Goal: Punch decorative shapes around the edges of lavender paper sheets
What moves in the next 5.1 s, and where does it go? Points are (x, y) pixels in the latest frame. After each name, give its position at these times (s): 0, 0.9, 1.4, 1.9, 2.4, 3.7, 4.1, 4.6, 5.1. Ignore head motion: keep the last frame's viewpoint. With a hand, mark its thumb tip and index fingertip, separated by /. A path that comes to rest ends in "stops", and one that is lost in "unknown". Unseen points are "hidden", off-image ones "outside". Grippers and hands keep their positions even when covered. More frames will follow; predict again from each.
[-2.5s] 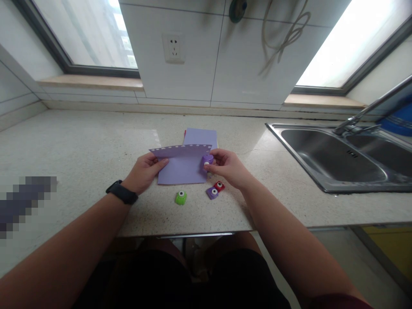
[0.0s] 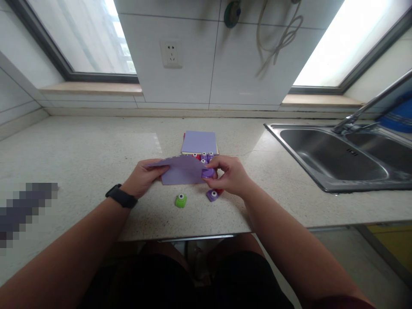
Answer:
lavender paper sheet with punched edges: (182, 170) (180, 164) (175, 157) stops
purple craft punch: (208, 173) (215, 158) (209, 168) (201, 185) (198, 189) stops
left hand: (169, 168)/(170, 163) (168, 162)/(168, 157) (164, 158)/(164, 154) stops
right hand: (204, 178)/(207, 172) (210, 163)/(212, 152) (206, 167)/(207, 165) (199, 189)/(195, 186) (197, 191)/(195, 188) (216, 160)/(220, 170) (213, 164)/(217, 172) (212, 198)/(212, 190) (217, 203)/(211, 193)

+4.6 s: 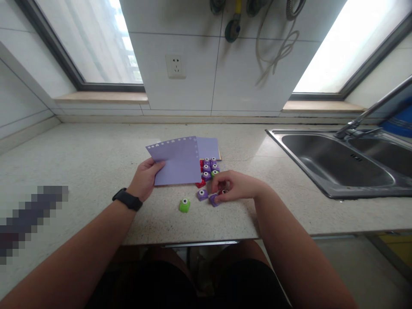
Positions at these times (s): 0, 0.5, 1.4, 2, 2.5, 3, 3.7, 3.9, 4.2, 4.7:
purple craft punch: (214, 200) (215, 201) (216, 177) (215, 199) stops
red craft punch: (224, 193) (224, 193) (224, 193) (224, 196) (221, 176) (222, 160) (222, 139) (223, 133) (216, 146) (212, 150)
right hand: (215, 203)/(215, 196) (220, 209)/(213, 198) (216, 183)/(217, 175) (223, 214)/(215, 196) (222, 182)/(216, 177) (221, 163)/(218, 155) (220, 144)/(221, 135) (221, 136)/(224, 131) (214, 149)/(217, 144) (209, 154)/(212, 147)

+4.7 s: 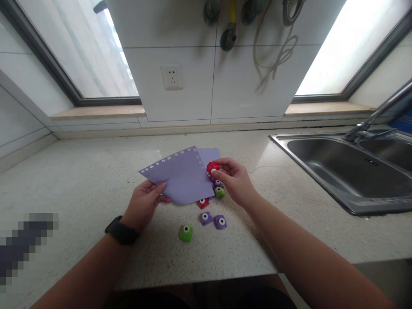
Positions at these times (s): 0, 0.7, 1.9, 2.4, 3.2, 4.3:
lavender paper sheet with punched edges: (180, 176) (181, 177) (182, 179) (181, 179) (181, 179) (175, 186)
red craft punch: (213, 169) (209, 174) (208, 175) (208, 175) (208, 176) (209, 183)
right hand: (211, 174)/(214, 164) (206, 181)/(206, 168) (205, 183)/(204, 169) (205, 183)/(204, 170) (205, 184)/(204, 171) (207, 191)/(206, 179)

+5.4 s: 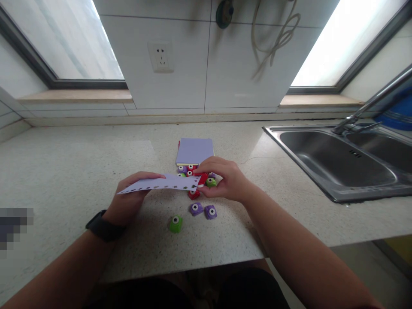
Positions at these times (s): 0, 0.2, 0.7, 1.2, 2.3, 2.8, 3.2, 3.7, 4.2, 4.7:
lavender paper sheet with punched edges: (164, 182) (165, 183) (166, 183) (165, 185) (169, 176) (169, 177) (169, 176) (170, 174) (169, 177) (170, 184)
left hand: (160, 185)/(161, 178) (160, 186)/(161, 179) (160, 184)/(162, 181) (162, 188)/(162, 181) (160, 182)/(160, 183) (160, 182)/(159, 184) (161, 181)/(160, 178) (162, 180)/(159, 178) (169, 187)/(165, 180) (163, 184)/(163, 180)

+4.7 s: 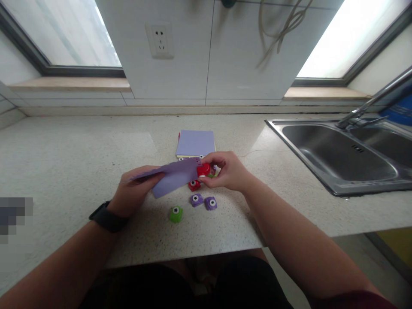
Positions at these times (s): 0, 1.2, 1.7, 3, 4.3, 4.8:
lavender paper sheet with punched edges: (170, 175) (166, 181) (158, 184) (159, 187) (168, 179) (151, 187)
red craft punch: (204, 171) (204, 171) (203, 182) stops
left hand: (163, 175)/(164, 172) (163, 179)/(166, 174) (164, 185)/(167, 175) (165, 188)/(168, 177) (166, 179)/(166, 171) (75, 163)/(158, 166)
right hand: (199, 181)/(198, 169) (198, 183)/(197, 170) (199, 189)/(198, 181) (200, 185)/(202, 182) (198, 187)/(201, 179) (196, 191)/(200, 179)

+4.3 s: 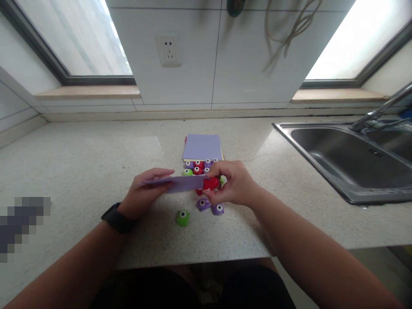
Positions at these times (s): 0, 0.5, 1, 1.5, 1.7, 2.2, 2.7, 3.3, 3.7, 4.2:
lavender paper sheet with punched edges: (175, 183) (160, 190) (180, 232) (170, 196) (197, 208) (232, 253) (223, 244) (222, 239) (219, 236) (216, 237)
red craft punch: (211, 184) (210, 185) (205, 184) (214, 185) (241, 201) (267, 241) (256, 233) (259, 228) (263, 229) (248, 227)
left hand: (173, 183)/(173, 174) (92, 167)/(166, 170) (156, 185)/(194, 184) (156, 188)/(186, 192) (114, 198)/(210, 195) (223, 253)/(229, 235) (217, 240)/(219, 230) (211, 229)/(218, 221) (208, 227)/(211, 224) (206, 229)/(207, 227)
right hand: (205, 191)/(208, 183) (203, 195)/(207, 183) (202, 200)/(199, 187) (205, 197)/(217, 186) (228, 210)/(239, 204) (257, 244)/(269, 253) (248, 238)/(260, 247) (256, 226)/(251, 230) (261, 227)/(258, 225) (248, 222)/(250, 226)

